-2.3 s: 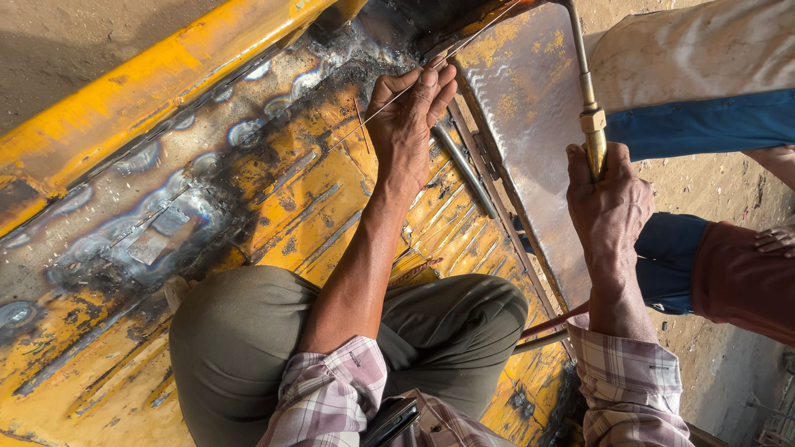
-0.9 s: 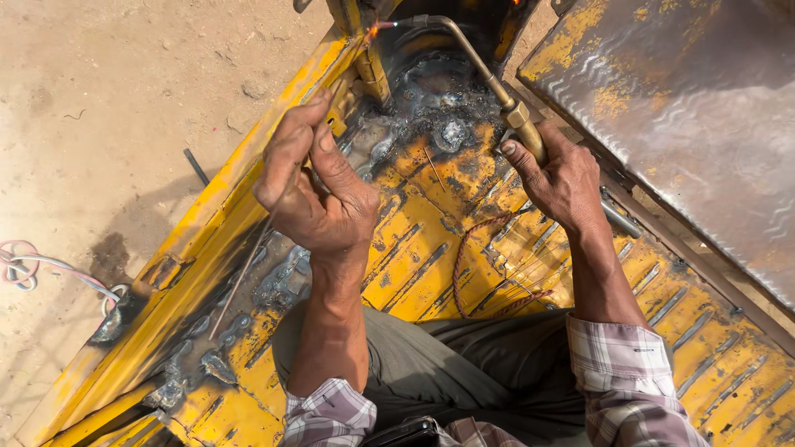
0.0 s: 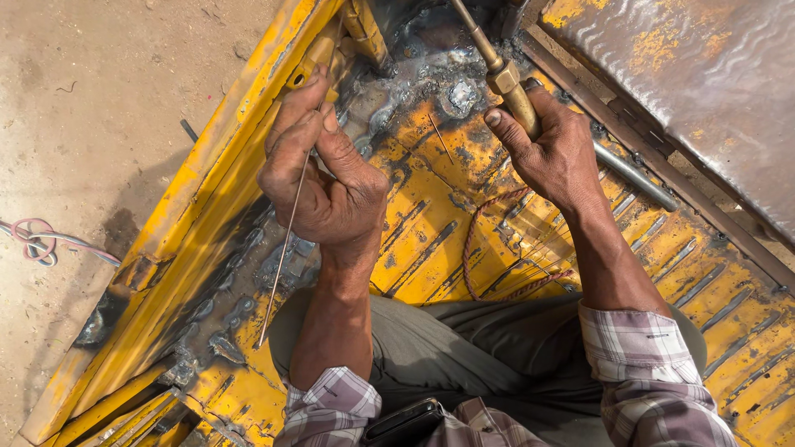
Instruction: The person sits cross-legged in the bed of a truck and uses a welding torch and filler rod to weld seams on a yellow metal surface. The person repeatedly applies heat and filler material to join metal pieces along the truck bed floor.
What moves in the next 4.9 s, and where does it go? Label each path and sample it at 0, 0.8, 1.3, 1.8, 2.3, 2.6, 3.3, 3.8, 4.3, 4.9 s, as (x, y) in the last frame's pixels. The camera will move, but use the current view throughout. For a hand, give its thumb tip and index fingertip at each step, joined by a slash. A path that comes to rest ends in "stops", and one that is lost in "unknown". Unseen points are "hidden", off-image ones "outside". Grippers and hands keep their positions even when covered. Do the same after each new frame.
brass welding torch: (496, 66) (502, 64) (494, 73) (478, 76) (497, 83) (490, 80) stops
thin filler rod: (299, 189) (287, 187) (288, 183) (287, 164) (305, 160) (301, 154) (299, 160) (299, 155) (301, 149) (303, 146)
left hand: (329, 122)/(311, 124) (323, 124)/(301, 120) (327, 119)/(309, 117) (319, 113)/(299, 117) (332, 111)/(313, 112) (329, 111)/(311, 116) (327, 110)/(311, 116) (327, 109)/(312, 114) (329, 107)/(312, 110) (329, 105)/(311, 106)
right hand: (489, 118)/(505, 119) (493, 128)/(512, 125) (491, 134)/(504, 131) (481, 128)/(499, 125) (488, 131)/(501, 131) (488, 128)/(504, 131) (481, 130)/(497, 133) stops

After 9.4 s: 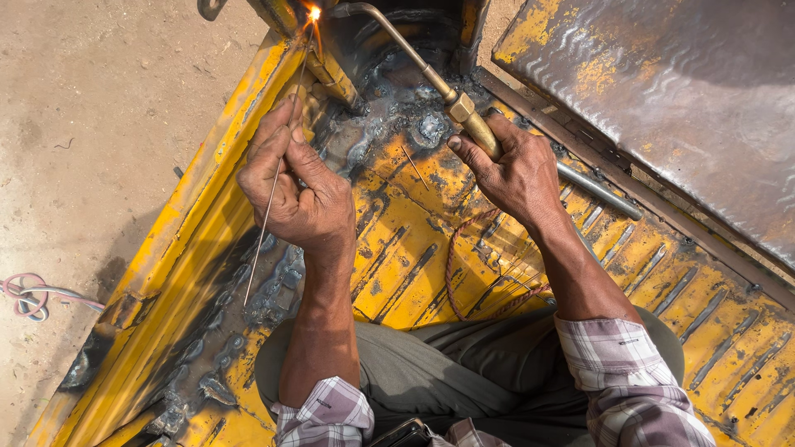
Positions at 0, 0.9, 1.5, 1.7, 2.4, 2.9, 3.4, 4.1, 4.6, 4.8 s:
brass welding torch: (451, 97) (453, 97) (452, 96) (451, 96) (451, 95) (450, 96) (452, 95) (452, 99) (461, 96) (470, 95)
thin filler rod: (278, 168) (282, 164) (284, 161) (286, 161) (288, 159) (291, 159) (293, 159) (298, 156) (302, 154) (317, 174)
left hand: (298, 133)/(285, 134) (302, 133)/(288, 129) (301, 130)/(290, 128) (302, 130)/(292, 127) (302, 128)/(294, 127) (305, 127)/(295, 125) (307, 125)/(298, 125) (312, 122)/(302, 123) (317, 120)/(306, 121) (324, 122)/(313, 124)

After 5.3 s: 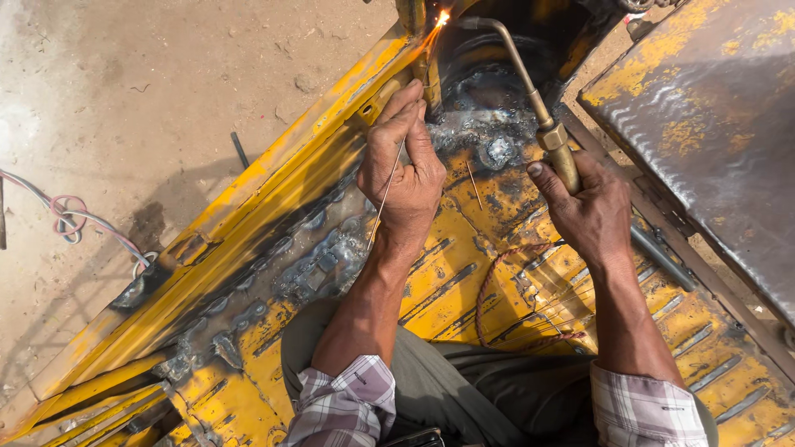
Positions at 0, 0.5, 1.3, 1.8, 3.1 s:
brass welding torch: (547, 123) (601, 100) (572, 108) (563, 107) (548, 113)
thin filler rod: (401, 147) (292, 122) (107, 80) (364, 133) (411, 130)
left hand: (422, 108)/(415, 105) (190, 117)/(179, 108) (175, 69)/(159, 62) (394, 101)/(376, 102) (426, 107)/(420, 104)
right hand: (536, 174)/(551, 183) (578, 162)/(590, 166) (556, 162)/(569, 164) (542, 154)/(550, 174) (536, 160)/(545, 165)

